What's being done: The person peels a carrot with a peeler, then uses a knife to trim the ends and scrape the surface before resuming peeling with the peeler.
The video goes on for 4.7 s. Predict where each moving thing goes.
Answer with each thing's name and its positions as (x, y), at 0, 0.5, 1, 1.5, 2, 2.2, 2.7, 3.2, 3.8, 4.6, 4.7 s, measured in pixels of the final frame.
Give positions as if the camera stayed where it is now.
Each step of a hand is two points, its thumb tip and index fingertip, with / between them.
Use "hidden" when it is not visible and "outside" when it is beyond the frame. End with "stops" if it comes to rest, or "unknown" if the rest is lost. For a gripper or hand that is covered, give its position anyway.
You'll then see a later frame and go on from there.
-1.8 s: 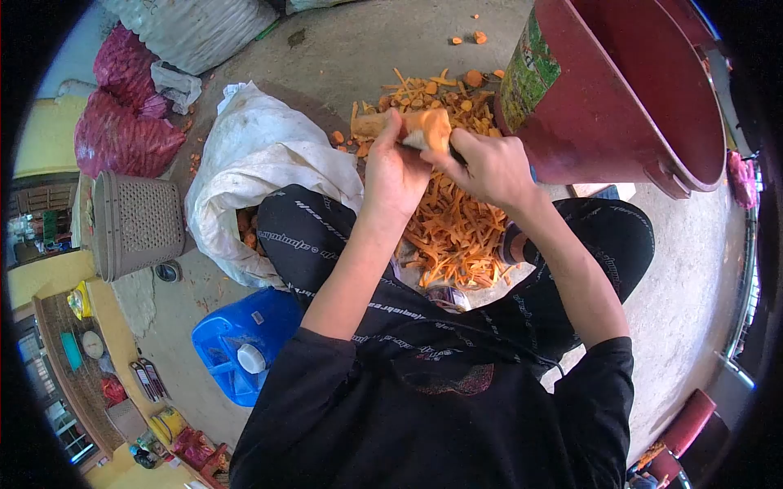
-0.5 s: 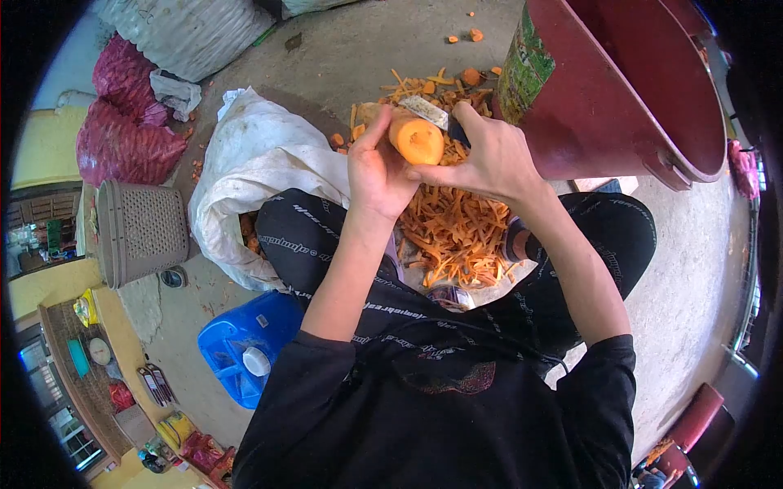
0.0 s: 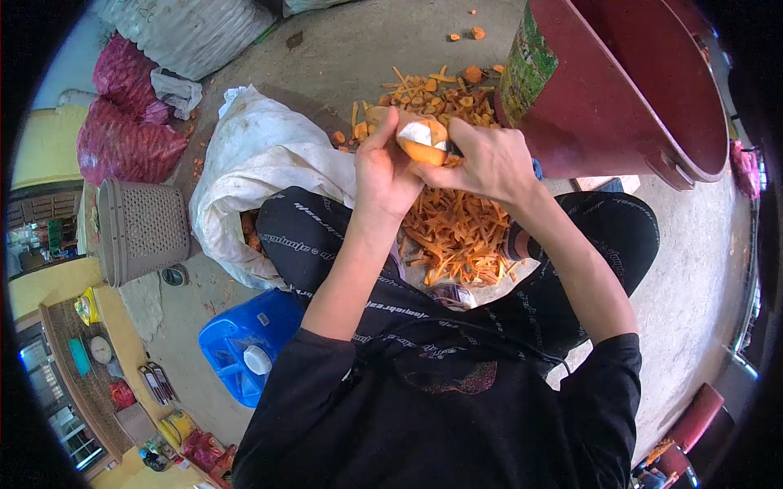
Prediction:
large orange carrot: (407, 133) (397, 130) (387, 125) (376, 119) (388, 125) (391, 127) (388, 130) stops
blue-handled knife: (455, 147) (447, 143) (466, 148) (487, 155) (458, 128) (456, 131) (444, 150) (491, 147) (464, 130) (445, 138) (442, 142)
left hand: (385, 112)/(407, 109) (371, 114)/(392, 109) (356, 109)/(376, 107) (349, 100)/(374, 97) (362, 104)/(392, 103) (365, 105)/(389, 101) (369, 108)/(389, 110) (347, 105)/(370, 100) (341, 101)/(379, 98) (356, 110)/(381, 110) (358, 110)/(382, 109)
right hand: (416, 178)/(468, 146) (412, 161)/(459, 148) (445, 124)/(443, 134) (478, 99)/(452, 131) (413, 173)/(472, 138) (413, 170)/(470, 142) (417, 157)/(454, 152) (484, 96)/(452, 111) (416, 168)/(472, 141) (410, 157)/(458, 147) (408, 157)/(454, 149)

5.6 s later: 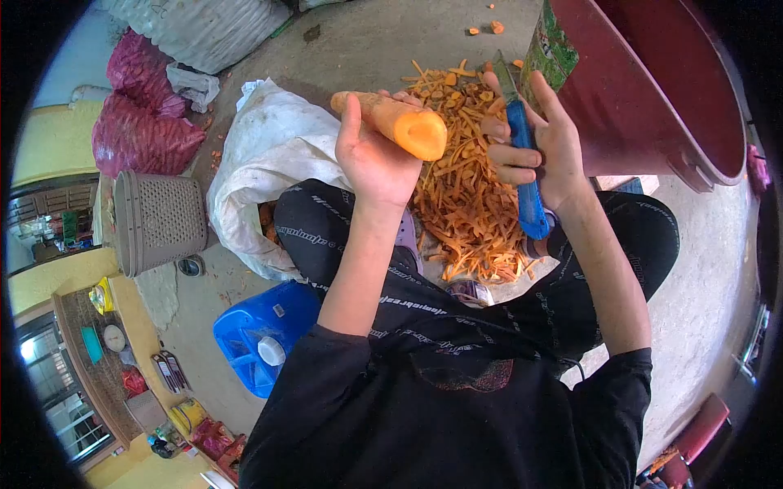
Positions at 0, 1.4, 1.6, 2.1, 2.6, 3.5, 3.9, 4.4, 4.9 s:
large orange carrot: (393, 120) (426, 123) (434, 120) (444, 123) (474, 126) (478, 164) (498, 171) (469, 155) (473, 155)
blue-handled knife: (521, 144) (500, 206) stops
pink Y-shaped peeler: hidden (502, 139) (510, 164) (522, 71) (570, 91) (510, 105) (526, 60) (530, 87) (503, 126)
left hand: (344, 100)/(385, 95) (411, 103)/(424, 107) (418, 101)/(431, 101) (418, 100)/(456, 101) (476, 124)/(471, 105) (457, 124)/(489, 118) (479, 143)/(512, 153) (449, 127)/(477, 127) (452, 130)/(480, 133)
right hand: (540, 78)/(488, 88) (508, 150)/(512, 134) (504, 165)/(510, 152) (509, 50)/(514, 47) (591, 36)/(571, 48) (510, 48)/(508, 71) (521, 23)/(520, 33) (541, 27)/(531, 42) (503, 65)/(503, 83)

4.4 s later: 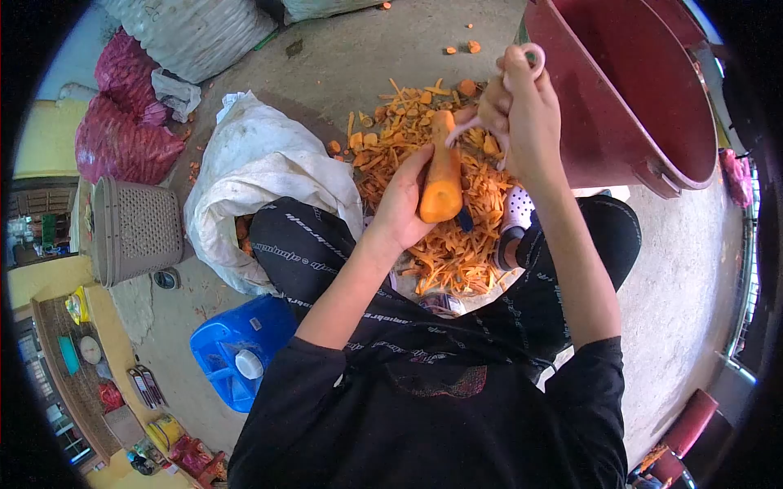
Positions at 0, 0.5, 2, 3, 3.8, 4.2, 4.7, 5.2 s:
large orange carrot: (442, 171) (445, 171) (454, 165) (452, 181) (440, 159) (446, 166) (464, 186) (443, 163)
pink Y-shaped peeler: (499, 108) (473, 144) (540, 85) (493, 106) (485, 153) (479, 142) (504, 69) (490, 150)
left hand: (423, 145)/(450, 145) (426, 148)/(452, 151) (432, 151)/(466, 155) (434, 161)/(464, 166) (423, 149)/(452, 146) (431, 155)/(456, 148) (451, 167)/(488, 179) (419, 146)/(451, 153)
right hand: (512, 52)/(503, 66) (475, 88)/(474, 105) (557, 38)/(547, 50) (503, 56)/(506, 72) (493, 97)/(488, 116) (484, 90)/(481, 105) (495, 54)/(502, 57) (500, 94)/(497, 114)

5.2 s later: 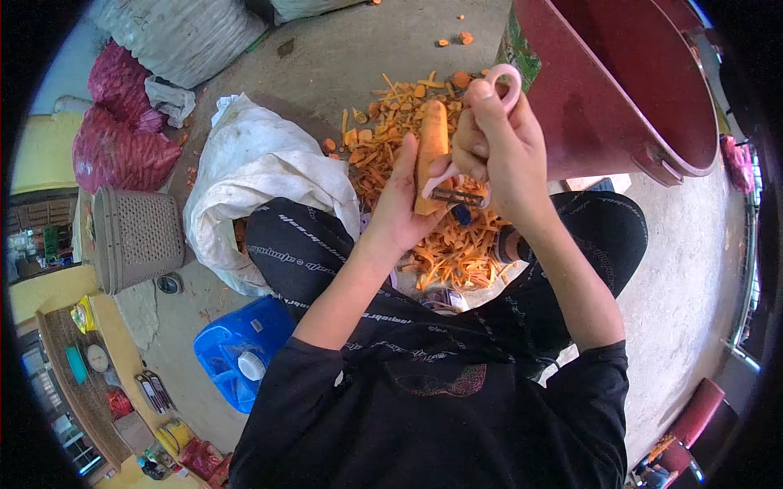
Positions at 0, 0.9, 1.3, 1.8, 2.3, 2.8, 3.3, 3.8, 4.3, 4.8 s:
large orange carrot: (432, 158) (449, 182) (442, 173) (436, 162) (444, 171) (435, 168) (430, 157) (436, 169) (443, 171) (434, 159)
pink Y-shaped peeler: (476, 142) (479, 86) (483, 59) (477, 150) (498, 75) (493, 112) (465, 153) (462, 122) (478, 63) (468, 158)
left hand: (407, 141)/(440, 147) (428, 160)/(458, 164) (425, 155)/(464, 158) (410, 144)/(449, 145) (425, 153)/(458, 153) (420, 144)/(453, 147) (414, 138)/(444, 145) (412, 143)/(442, 137) (419, 146)/(458, 158) (413, 146)/(447, 143)
right hand: (484, 82)/(482, 104) (484, 41)/(480, 55) (469, 46)/(486, 49) (480, 93)/(477, 111) (501, 32)/(502, 46) (502, 57)/(497, 69) (461, 105)/(464, 116) (456, 73)/(463, 88) (471, 65)/(484, 57) (469, 106)/(467, 122)

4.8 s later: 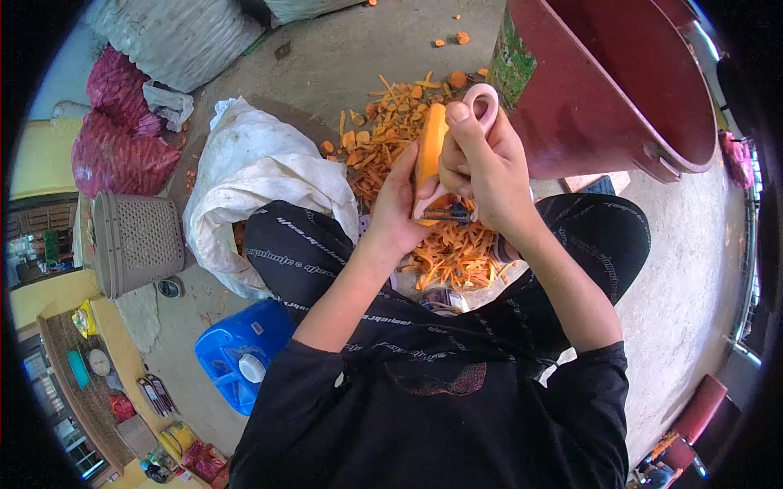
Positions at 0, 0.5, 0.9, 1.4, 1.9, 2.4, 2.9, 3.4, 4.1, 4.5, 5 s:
large orange carrot: (429, 160) (439, 174) (436, 170) (423, 161) (425, 164) (454, 186) (426, 162) (422, 161) (430, 172) (422, 164) (428, 169)
pink Y-shaped peeler: (461, 159) (501, 72) (500, 110) (452, 155) (455, 128) (504, 74) (468, 144) (449, 157) (485, 64) (460, 146) (451, 148)
left hand: (408, 147)/(442, 144) (424, 153)/(464, 151) (415, 146)/(447, 148) (406, 148)/(434, 144) (406, 147)/(428, 138) (433, 159)/(472, 161) (405, 145)/(435, 142) (409, 151)/(435, 146) (413, 148)/(448, 158) (396, 141)/(436, 142) (399, 146)/(437, 145)
right hand: (461, 106)/(460, 123) (488, 37)/(496, 44) (515, 54)/(508, 68) (449, 107)/(450, 120) (456, 76)/(460, 94) (504, 27)/(505, 40) (478, 85)/(475, 101) (447, 108)/(451, 120) (471, 57)/(482, 52) (471, 88)/(467, 101) (454, 93)/(459, 105)

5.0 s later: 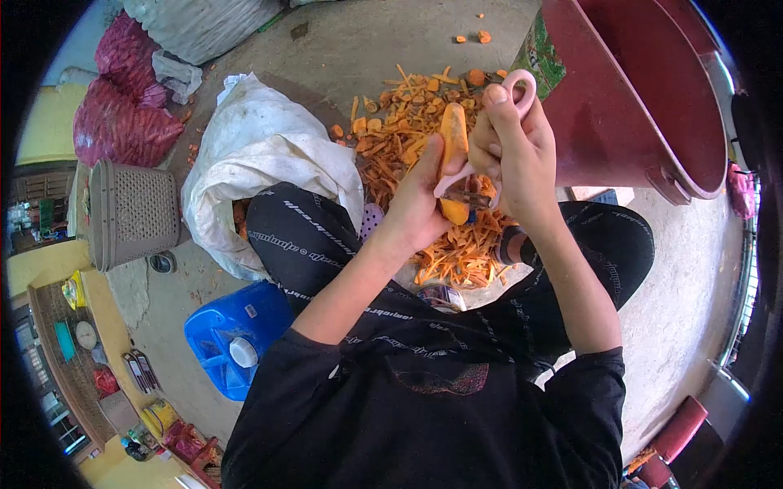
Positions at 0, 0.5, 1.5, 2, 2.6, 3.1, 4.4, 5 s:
large orange carrot: (454, 163) (464, 175) (469, 180) (466, 164) (458, 161) (472, 172) (482, 187) (451, 156)
pink Y-shaped peeler: (488, 144) (528, 63) (509, 107) (537, 71) (494, 146) (522, 77) (543, 83) (509, 77)
left hand: (427, 136)/(465, 140) (446, 146)/(485, 165) (448, 152)/(478, 164) (454, 150)/(476, 149) (435, 142)/(468, 146) (451, 156)/(474, 161) (461, 159)/(499, 165) (432, 131)/(458, 136)
right hand: (500, 90)/(500, 103) (514, 37)/(528, 38) (514, 55)/(513, 76) (534, 32)/(538, 38) (503, 90)/(502, 107) (530, 30)/(531, 47) (561, 38)/(559, 55) (498, 69)/(507, 70)

